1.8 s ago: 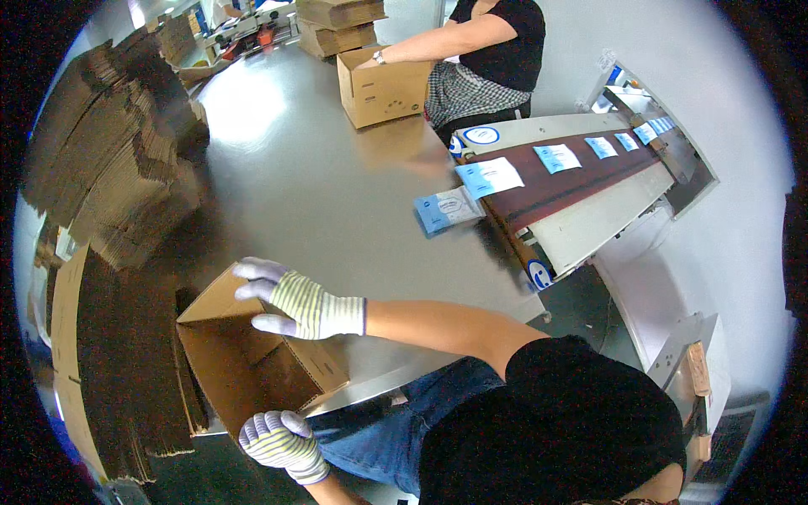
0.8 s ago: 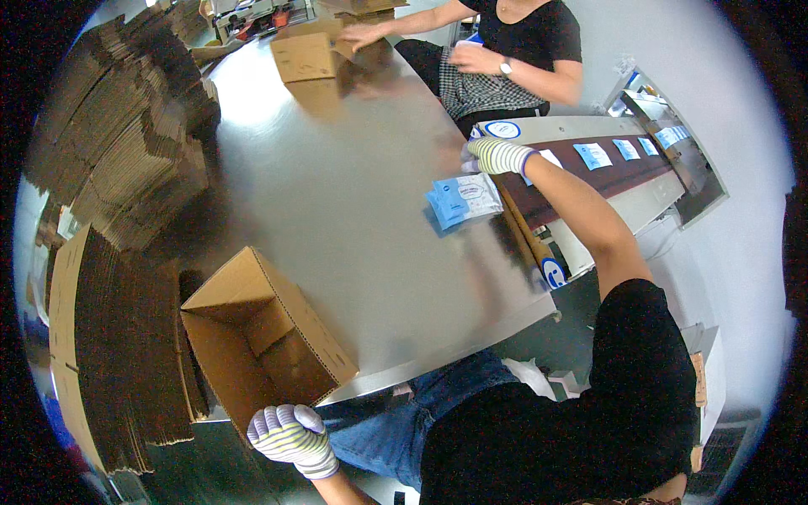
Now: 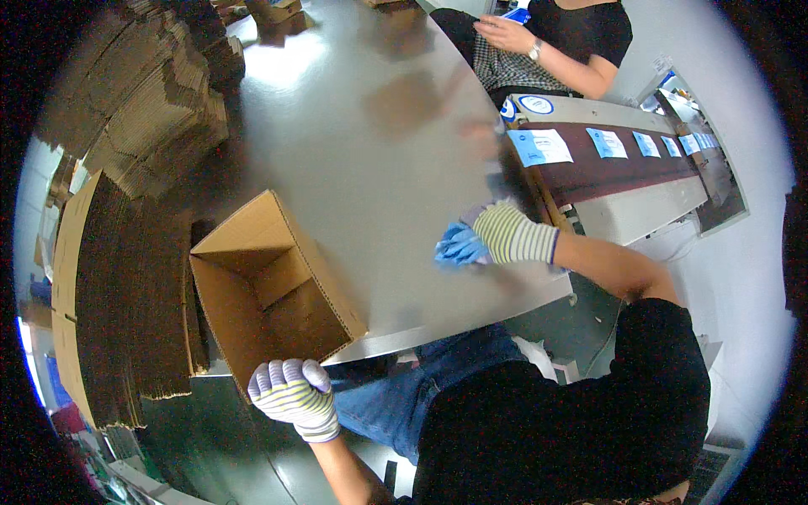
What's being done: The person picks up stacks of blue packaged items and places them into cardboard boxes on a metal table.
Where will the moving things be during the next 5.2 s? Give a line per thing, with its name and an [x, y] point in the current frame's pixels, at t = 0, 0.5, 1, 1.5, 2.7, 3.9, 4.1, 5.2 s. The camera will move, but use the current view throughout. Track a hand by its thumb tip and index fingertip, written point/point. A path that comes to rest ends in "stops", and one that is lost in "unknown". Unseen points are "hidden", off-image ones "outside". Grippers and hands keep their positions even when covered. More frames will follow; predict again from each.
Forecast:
brown cardboard box: [275, 293] [249, 324] [248, 346] [263, 327] [309, 315] [235, 401] [260, 393] [330, 328]
stack of blue and white packets: [465, 244] [417, 237] [308, 370] [324, 355] stops
stack of blue and white packets: hidden [478, 179] [478, 179] [478, 179] [491, 177] [282, 337] [293, 334] [293, 334]
left hand: [301, 355]/[299, 370] [348, 378]/[324, 377] [384, 389]/[376, 384] [356, 370]/[339, 372] [354, 366]/[339, 368] [398, 400]/[377, 401] [397, 400]/[381, 402] [364, 377]/[348, 388]
right hand: [485, 262]/[483, 227] [427, 253]/[406, 237] [337, 365]/[313, 349] [374, 374]/[352, 354] [498, 177]/[488, 157] [348, 406]/[331, 392] [374, 416]/[349, 406] [570, 141]/[565, 131]

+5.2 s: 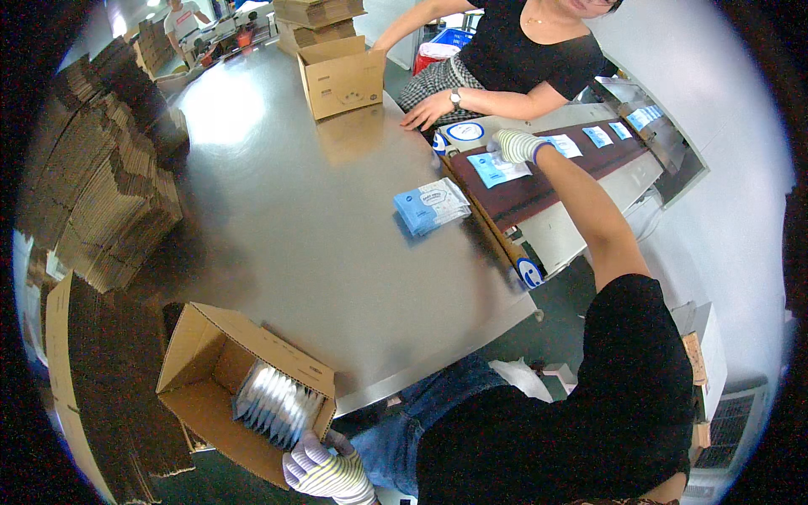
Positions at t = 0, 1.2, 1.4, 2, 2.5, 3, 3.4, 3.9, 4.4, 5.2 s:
brown cardboard box: [245, 389] [136, 473] [149, 496] [117, 438] [98, 100] stops
brown cardboard box: [64, 389] [64, 389] [64, 389] [64, 389] [64, 389] [58, 390] [87, 412] [281, 362] [245, 374] [241, 397]
stack of blue and white packets: [432, 207] [376, 304] [209, 399] [251, 334] hidden hidden hidden hidden hidden hidden
left hand: [322, 427]/[311, 437] [331, 426]/[316, 426] [343, 434]/[326, 437] [337, 427]/[319, 422] [271, 450]/[247, 438] unknown
right hand: [500, 161]/[495, 151] [390, 339]/[363, 285] [251, 418]/[184, 366] [347, 427]/[317, 403] [222, 293]/[196, 249] [308, 369]/[291, 346] [304, 365]/[291, 338] [304, 185]/[303, 174] [253, 329]/[228, 287] [289, 276]/[283, 269]

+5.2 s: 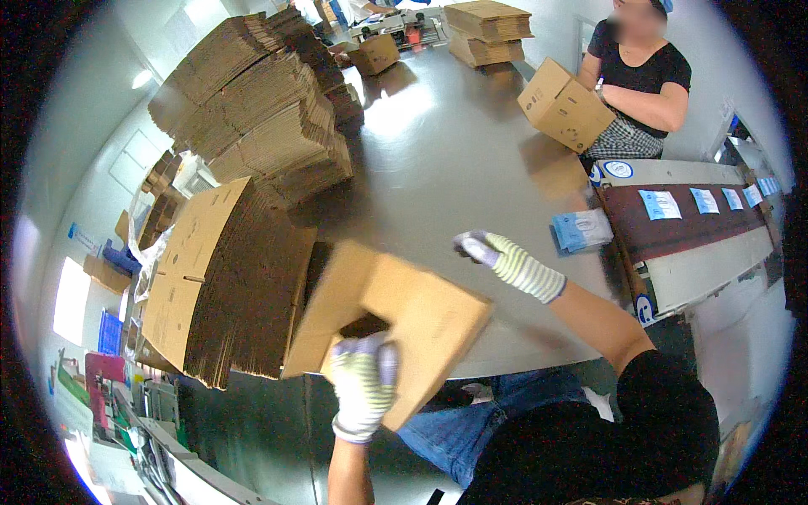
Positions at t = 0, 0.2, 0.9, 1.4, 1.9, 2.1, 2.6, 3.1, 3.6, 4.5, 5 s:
brown cardboard box: [389, 331] [358, 298] [402, 334] [417, 318] stops
left hand: [389, 347]/[382, 341] [321, 380]/[317, 362] [353, 388]/[323, 362] [440, 391]/[413, 390] stops
right hand: [460, 251]/[453, 244] [451, 282]/[448, 249] [451, 369]/[461, 333] [443, 272]/[433, 272] stops

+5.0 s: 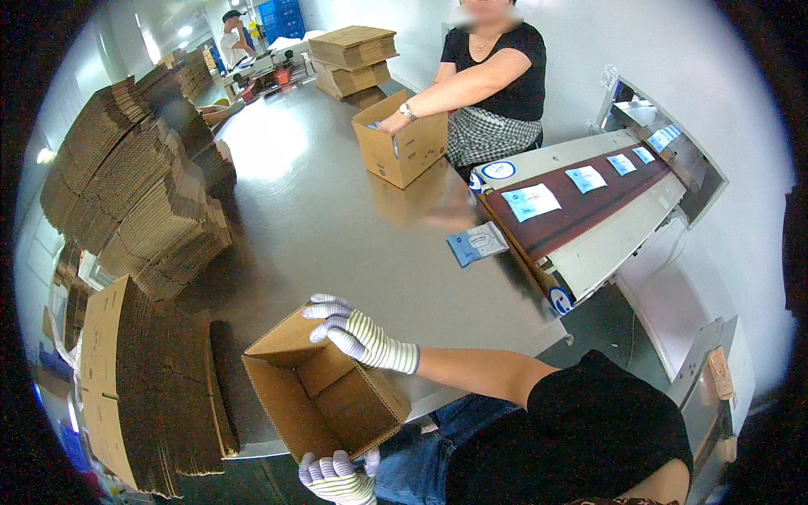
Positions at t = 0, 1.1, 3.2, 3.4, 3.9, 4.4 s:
brown cardboard box: [326, 385] [316, 382] [315, 390] [304, 395] [344, 394] [295, 387]
stack of blue and white packets: [477, 244] [477, 244] [395, 312] [348, 344] [367, 424] [356, 402]
right hand: [329, 336]/[320, 340] [406, 301]/[401, 283] [400, 310]/[387, 307] [374, 373]/[348, 356] [391, 413]/[382, 406] [387, 439]/[361, 423]

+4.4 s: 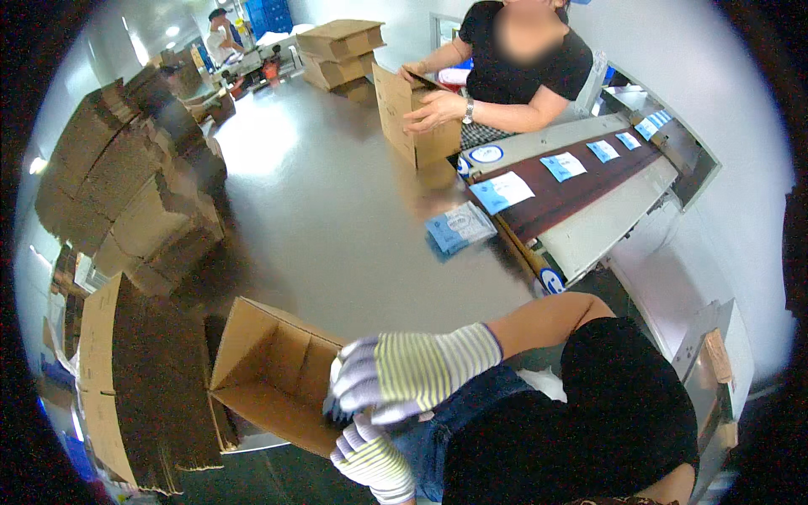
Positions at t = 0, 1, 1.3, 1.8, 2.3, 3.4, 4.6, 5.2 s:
brown cardboard box: [288, 376] [299, 368] [295, 371] [312, 369] [313, 358] [307, 361] stops
stack of blue and white packets: [460, 229] [458, 241] [437, 337] [275, 386] [324, 362] stops
stack of blue and white packets: hidden hidden hidden [458, 228] [458, 228] [458, 228] [413, 306] [285, 343]
left hand: [371, 418]/[360, 421] [374, 404]/[355, 403] [373, 409]/[357, 408] [393, 424]/[378, 414] [386, 418]/[373, 411] [368, 413]/[354, 404] [382, 411]/[365, 398] [383, 432]/[368, 421]
right hand: [379, 424]/[352, 408] [464, 239]/[462, 235] [461, 345]/[439, 314] [301, 381]/[253, 359] [376, 292]/[350, 251] [527, 182]/[519, 170] [433, 335]/[431, 311] [340, 398]/[309, 371]

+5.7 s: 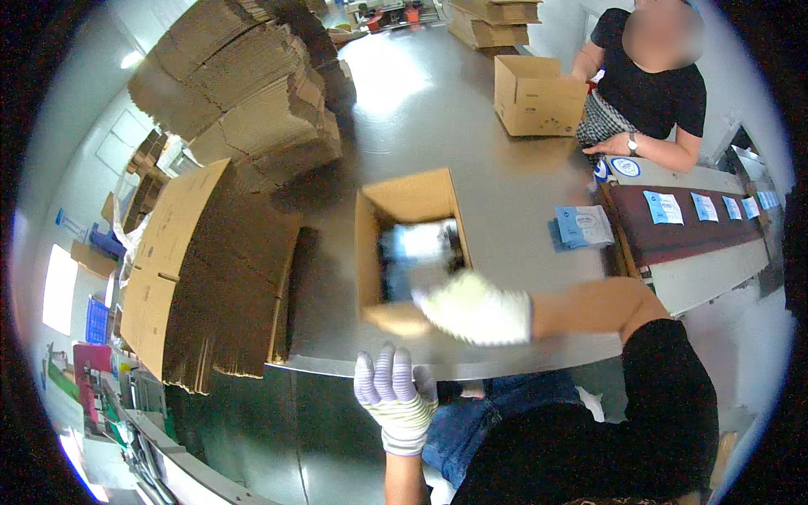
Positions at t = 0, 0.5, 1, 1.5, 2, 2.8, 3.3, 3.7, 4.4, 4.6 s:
brown cardboard box: [410, 250] [393, 48] [393, 48] [393, 48] [393, 48] [393, 48] [393, 48] hidden hidden hidden
brown cardboard box: [163, 265] [163, 265] [169, 255] [174, 243] [429, 289] [429, 298] [412, 298] [413, 330] [409, 309] [407, 316]
left hand: [417, 368]/[402, 351] [257, 386]/[230, 370] [181, 356]/[167, 353] [179, 351]/[162, 340] [394, 466]/[360, 427] [357, 376]/[352, 359] [389, 336]/[385, 319] [425, 351]/[420, 336] [399, 372]/[410, 348] [384, 376]/[374, 359]
right hand: [435, 306]/[429, 288] [416, 281]/[405, 245] [444, 322]/[438, 297] [440, 322]/[435, 300] [527, 218]/[522, 189] [493, 244]/[482, 207] [431, 254]/[444, 211] [444, 265]/[441, 250] [416, 339]/[412, 273] [410, 363]/[392, 317]

